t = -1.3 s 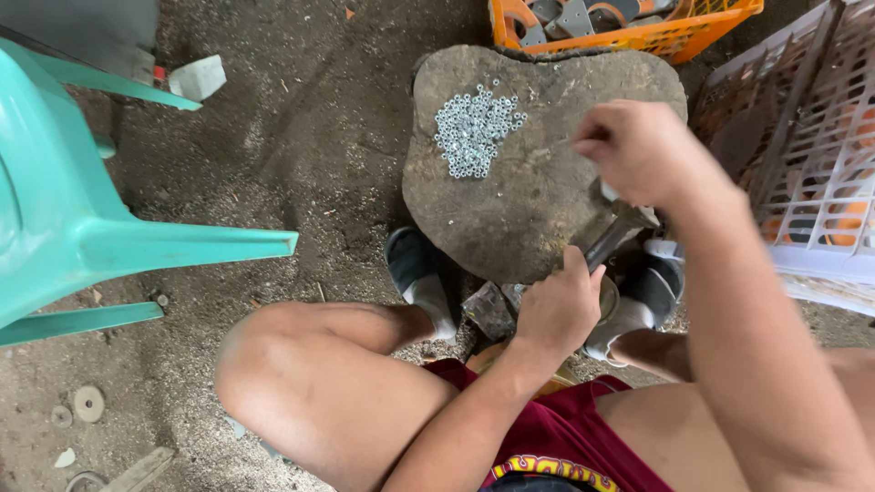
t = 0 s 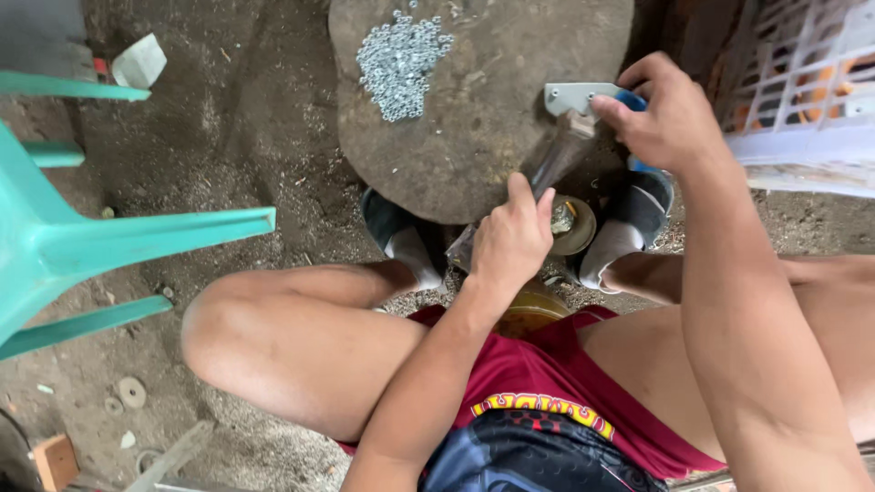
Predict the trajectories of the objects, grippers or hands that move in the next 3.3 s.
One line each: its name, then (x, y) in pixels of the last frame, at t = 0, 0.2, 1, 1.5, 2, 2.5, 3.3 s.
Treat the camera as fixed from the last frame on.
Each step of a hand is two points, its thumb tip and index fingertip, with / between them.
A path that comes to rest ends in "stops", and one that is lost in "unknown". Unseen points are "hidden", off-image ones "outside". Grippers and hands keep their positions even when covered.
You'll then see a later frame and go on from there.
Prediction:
hammer: (554, 160) (557, 164) (529, 147) (511, 124) (542, 129) (532, 133) (519, 207)
metal plate with blue handle: (602, 100) (608, 110) (600, 120) (605, 116) (606, 117) (603, 123) (597, 120)
left hand: (549, 197)/(521, 194) (553, 199)/(522, 189) (536, 179)/(519, 185) (522, 161)/(506, 165) (550, 165)/(529, 165) (541, 165)/(520, 169) (555, 196)/(549, 172)
right hand: (597, 111)/(624, 94) (595, 115)/(624, 102) (593, 122)/(613, 111) stops

